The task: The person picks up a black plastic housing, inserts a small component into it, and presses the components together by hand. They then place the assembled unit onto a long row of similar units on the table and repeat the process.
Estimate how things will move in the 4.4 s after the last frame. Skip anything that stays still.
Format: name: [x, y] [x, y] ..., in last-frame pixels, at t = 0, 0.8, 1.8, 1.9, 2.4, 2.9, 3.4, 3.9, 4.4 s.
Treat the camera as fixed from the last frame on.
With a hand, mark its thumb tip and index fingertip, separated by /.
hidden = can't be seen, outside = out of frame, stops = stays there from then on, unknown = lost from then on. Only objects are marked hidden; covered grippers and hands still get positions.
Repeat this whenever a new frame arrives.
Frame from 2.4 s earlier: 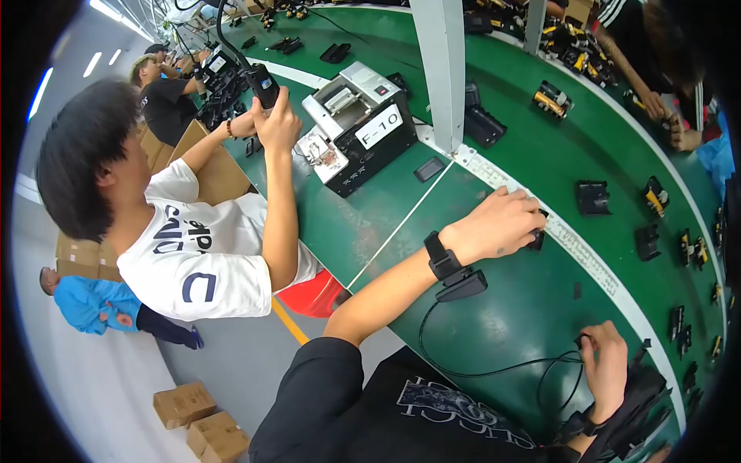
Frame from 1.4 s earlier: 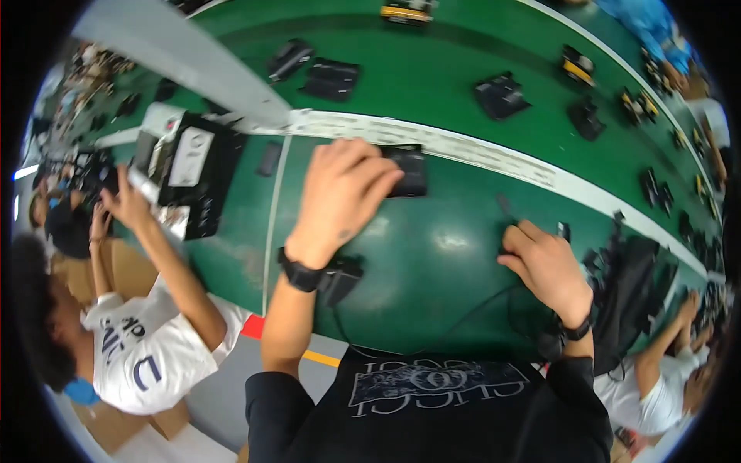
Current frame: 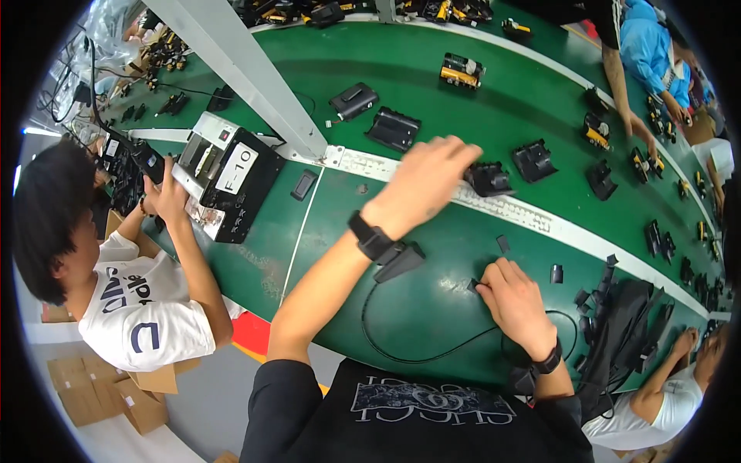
black plastic housing: [489, 178] [468, 195] stops
black plastic housing: [393, 128] [407, 237] [430, 251] [427, 250] [446, 257] [454, 250] [434, 185] [463, 127] [458, 138]
small dark flat insert: [474, 284] [457, 269] hidden hidden hidden hidden hidden hidden hidden
left hand: [457, 169]/[461, 159] [400, 235]/[401, 228] [431, 244]/[423, 241] [430, 242]/[422, 240] [445, 246]/[439, 248] [448, 232]/[452, 235] [431, 178]/[427, 176] [448, 132]/[448, 125] [444, 144]/[444, 135]
right hand: [480, 289]/[489, 286] [469, 272]/[479, 264] [448, 245]/[446, 235] [447, 244]/[447, 234] [463, 252]/[470, 246] [468, 237]/[467, 228] [586, 275]/[593, 260] [584, 307]/[590, 299] [586, 311]/[587, 302]

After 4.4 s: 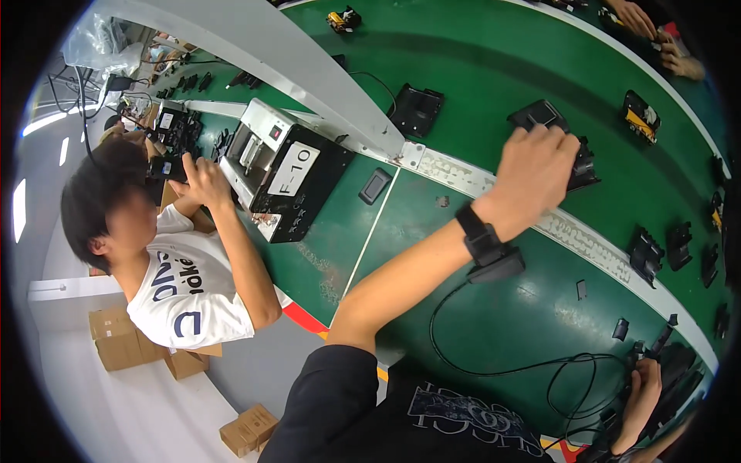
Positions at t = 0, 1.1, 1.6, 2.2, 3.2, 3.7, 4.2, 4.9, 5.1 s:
black plastic housing: [579, 166] [659, 240] stops
black plastic housing: [417, 110] [543, 257] [531, 244] [537, 269] [529, 260] [536, 262] [542, 207] [582, 173] [582, 173]
black plastic housing: hidden [413, 100] [413, 100] [413, 100] [413, 100] [413, 100] [413, 100] [427, 75] [483, 112]
left hand: [556, 160]/[559, 151] [502, 276]/[523, 272] [487, 291]/[494, 268] [511, 281]/[528, 246] [516, 279]/[527, 250] [515, 271]/[526, 246] [507, 201]/[508, 171] [416, 84]/[405, 82] [472, 119]/[453, 114]
right hand: [637, 378]/[642, 369] [583, 365]/[596, 355] [590, 361]/[597, 356] [545, 273]/[552, 266] [536, 260]/[543, 253] [541, 248]/[546, 239] [591, 283]/[601, 272] [602, 335]/[605, 329] [579, 322]/[584, 315]

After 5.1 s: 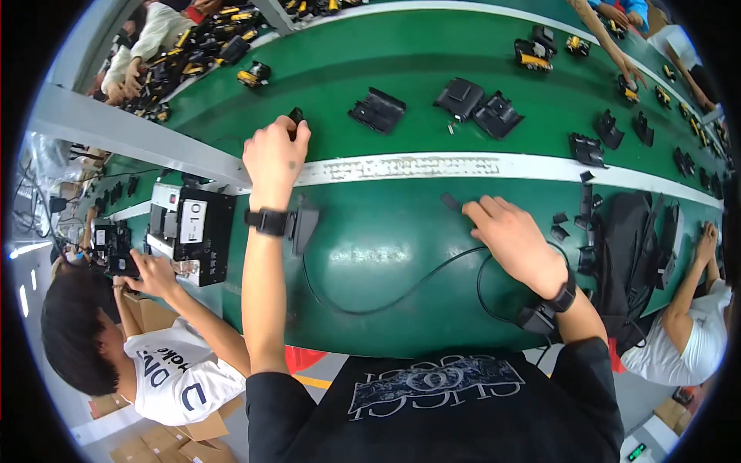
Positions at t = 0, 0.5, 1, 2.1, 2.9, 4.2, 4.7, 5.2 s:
black plastic housing: [295, 119] [421, 212] [345, 149] [346, 110] [388, 110] stops
small dark flat insert: [450, 203] hidden hidden hidden hidden [400, 201] [376, 207] [375, 212]
left hand: [299, 129]/[286, 133] [383, 226]/[391, 191] [376, 167]/[354, 156] [365, 151]/[348, 121] [231, 116]/[220, 108] [370, 230]/[343, 205] [370, 229]/[358, 227] [361, 223]/[356, 221]
right hand: [477, 233]/[476, 224] [470, 230]/[483, 222] [477, 216]/[491, 214] [512, 192]/[524, 202] [476, 194]/[488, 200] [414, 195]/[409, 186] [388, 207]/[379, 199] [387, 209]/[381, 201]

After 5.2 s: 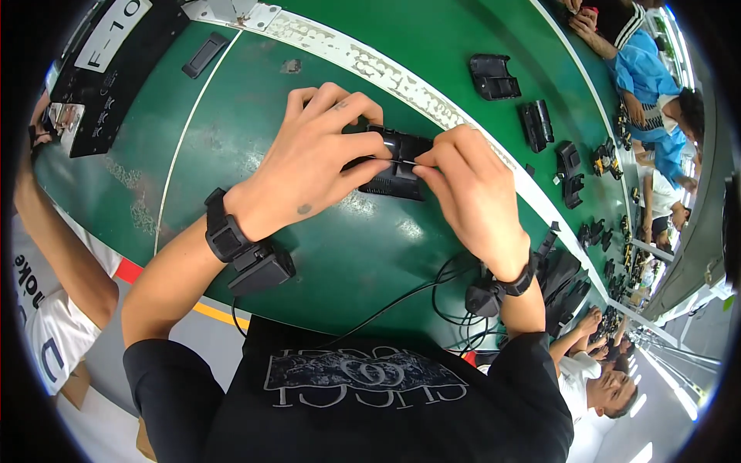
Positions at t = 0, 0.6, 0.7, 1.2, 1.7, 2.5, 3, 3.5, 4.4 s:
black plastic housing: [394, 163] [351, 169] [351, 180] [360, 169] [362, 160] outside stops
black plastic housing: hidden hidden hidden hidden hidden hidden [327, 97] [326, 108] [268, 104]
small dark flat insert: hidden hidden hidden hidden hidden [493, 206] [493, 206] [451, 167] [319, 106]
left hand: [376, 164]/[373, 158] [368, 155]/[366, 148] [368, 153]/[365, 146] [354, 114]/[353, 99] [347, 109]/[350, 88] outside [317, 133]/[330, 121] [313, 149]/[310, 117] [274, 145]/[282, 81]
right hand: [424, 172]/[431, 161] [409, 169]/[417, 156] [408, 167]/[414, 152] [384, 118]/[385, 103] [380, 112]/[384, 100] [507, 201]/[515, 188] [493, 218]/[501, 203] [457, 178]/[458, 166] [341, 108]/[338, 92]

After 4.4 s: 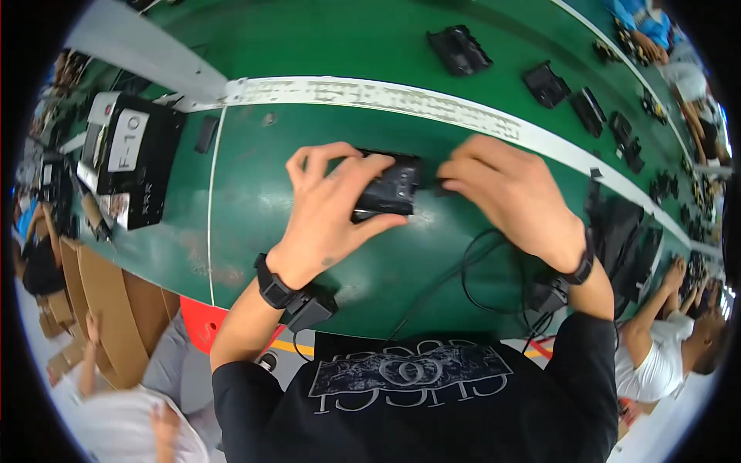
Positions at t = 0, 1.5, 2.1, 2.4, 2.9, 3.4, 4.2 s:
black plastic housing: [384, 185] [410, 134] [367, 32] outside outside outside hidden
left hand: [399, 222]/[395, 162] [415, 176]/[408, 144] [380, 54]/[354, 29] [333, 17]/outside [329, 12]/outside [338, 10]/outside [337, 1]/outside
right hand: [464, 187]/[459, 173] [425, 148]/[434, 140] [379, 29]/[386, 25] [338, 1]/[343, 8] [333, 1]/[339, 4] outside outside

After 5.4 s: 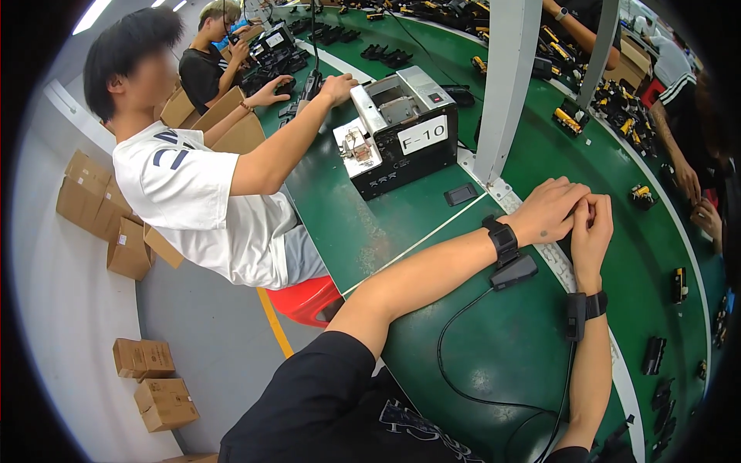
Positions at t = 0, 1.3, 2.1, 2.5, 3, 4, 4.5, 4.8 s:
black plastic housing: hidden hidden [566, 273] [544, 315] [537, 350] [562, 361] [556, 358] [555, 357]
small dark flat insert: hidden hidden [586, 427] [581, 406] [584, 361] hidden hidden hidden
left hand: [578, 211]/[584, 198] [531, 167]/[534, 144] [556, 290]/[575, 268] [523, 337]/[556, 305] [523, 335]/[556, 338] [533, 367]/[560, 347] stops
right hand: [582, 197]/[582, 203] [563, 206]/[564, 205] [592, 433]/[603, 429] [585, 412]/[593, 404] [582, 371]/[590, 374] [569, 382]/[580, 377] [564, 371]/[571, 366] [562, 374]/[569, 367]

